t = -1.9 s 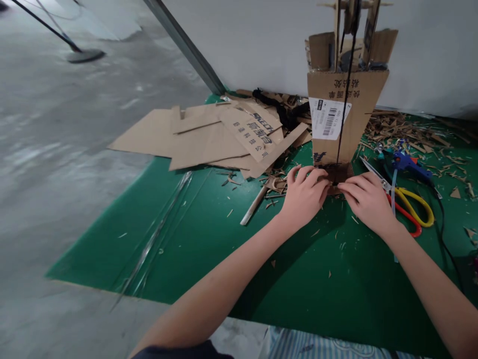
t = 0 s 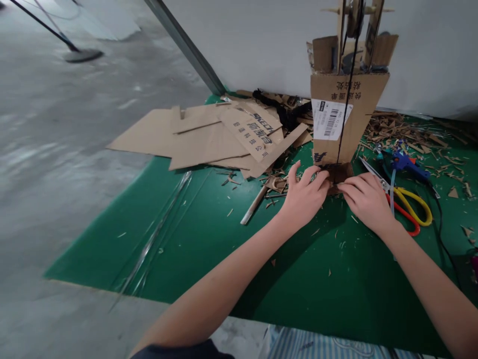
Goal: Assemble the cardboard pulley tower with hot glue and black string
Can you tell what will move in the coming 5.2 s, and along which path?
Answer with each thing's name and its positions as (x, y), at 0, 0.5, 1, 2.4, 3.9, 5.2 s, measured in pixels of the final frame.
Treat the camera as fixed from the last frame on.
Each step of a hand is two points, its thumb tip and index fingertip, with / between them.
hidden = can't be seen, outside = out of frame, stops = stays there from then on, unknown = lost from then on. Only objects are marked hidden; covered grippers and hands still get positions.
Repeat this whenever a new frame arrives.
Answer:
left hand: (326, 185)/(329, 186) (324, 186)/(328, 186) (324, 185)/(328, 186) (325, 184)/(324, 186) (338, 185)/(335, 185) (332, 186)/(334, 189)
right hand: (344, 191)/(338, 188) (343, 193)/(336, 191) (343, 196)/(336, 194) (338, 183)/(337, 187) (354, 205)/(352, 202) (343, 186)/(342, 187)

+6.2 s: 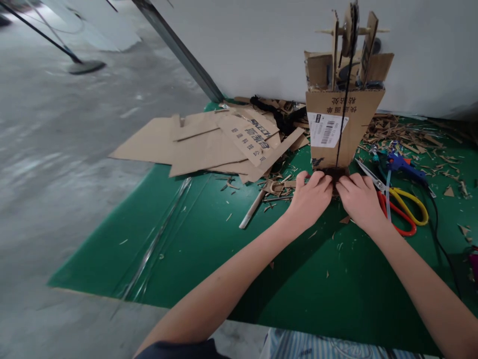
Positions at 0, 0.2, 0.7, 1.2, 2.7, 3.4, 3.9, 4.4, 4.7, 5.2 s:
right hand: (342, 190)/(337, 189) (341, 190)/(339, 189) (341, 187)/(339, 190) (341, 189)/(338, 190) (340, 186)/(338, 190) (340, 189)/(337, 190) (343, 191)/(339, 192) (343, 190)/(340, 190) (346, 193)/(342, 186) (351, 197)/(348, 192)

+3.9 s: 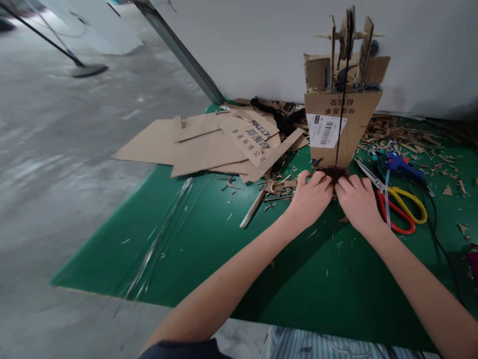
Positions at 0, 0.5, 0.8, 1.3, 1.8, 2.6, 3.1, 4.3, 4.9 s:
right hand: (342, 190)/(338, 191) (342, 189)/(339, 189) (345, 192)/(341, 185) (350, 196)/(347, 191) (352, 197)/(350, 187) (356, 199)/(349, 186) (341, 200)/(336, 192) (338, 193)/(337, 194) (340, 194)/(338, 192)

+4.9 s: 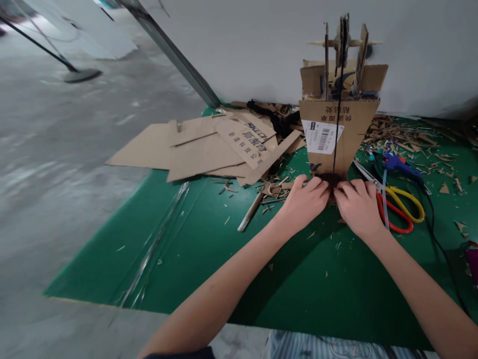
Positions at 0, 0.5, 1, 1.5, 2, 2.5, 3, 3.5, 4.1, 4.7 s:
left hand: (325, 195)/(325, 194) (325, 194)/(325, 197) (326, 195)/(324, 198) (326, 196)/(326, 202) (323, 195)/(324, 198) (324, 195)/(324, 199) (328, 194)/(327, 191) (313, 179)/(311, 186) (300, 171)/(305, 165) (326, 196)/(324, 199)

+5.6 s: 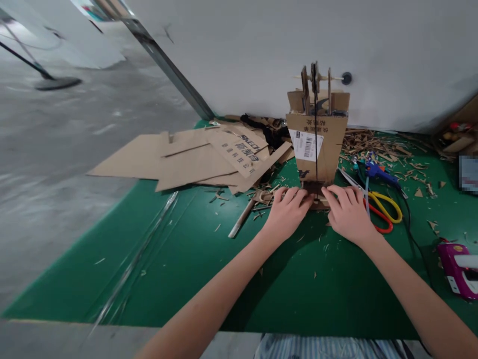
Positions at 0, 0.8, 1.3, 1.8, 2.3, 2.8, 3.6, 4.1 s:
cardboard pulley tower: (317, 142) (322, 149) (335, 157) stops
left hand: (307, 202)/(313, 196) (320, 206)/(321, 209) (331, 218)/(331, 213) (325, 215)/(329, 220) (327, 215)/(329, 219) (327, 209)/(329, 216) (323, 206)/(325, 211) (321, 188)/(322, 190)
right hand: (331, 205)/(322, 189) (335, 217)/(329, 207) (342, 223)/(338, 214) (340, 222)/(335, 220) (340, 221)/(335, 217) (339, 216)/(335, 213) (330, 213)/(330, 211) (332, 213)/(330, 214)

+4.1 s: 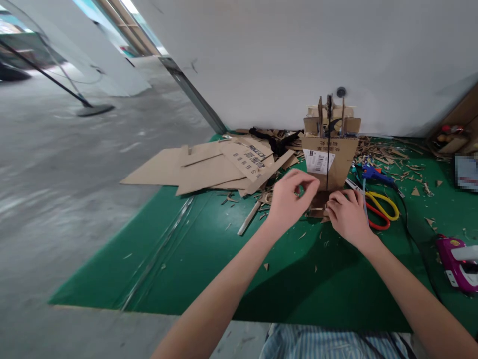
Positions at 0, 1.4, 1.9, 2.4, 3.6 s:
cardboard pulley tower: (329, 160) (333, 160) (323, 158) (312, 164) (307, 168)
blue hot glue gun: (372, 175) (372, 173) (371, 174) (372, 176) (376, 183)
left hand: (315, 183)/(317, 185) (330, 148)/(314, 114) (326, 147)/(317, 112) (316, 125)/(311, 124) (292, 109)/(292, 114)
right hand: (329, 209)/(327, 210) (381, 183)/(379, 170) (378, 180)/(377, 168) (374, 180)/(376, 169) (375, 188)/(379, 177)

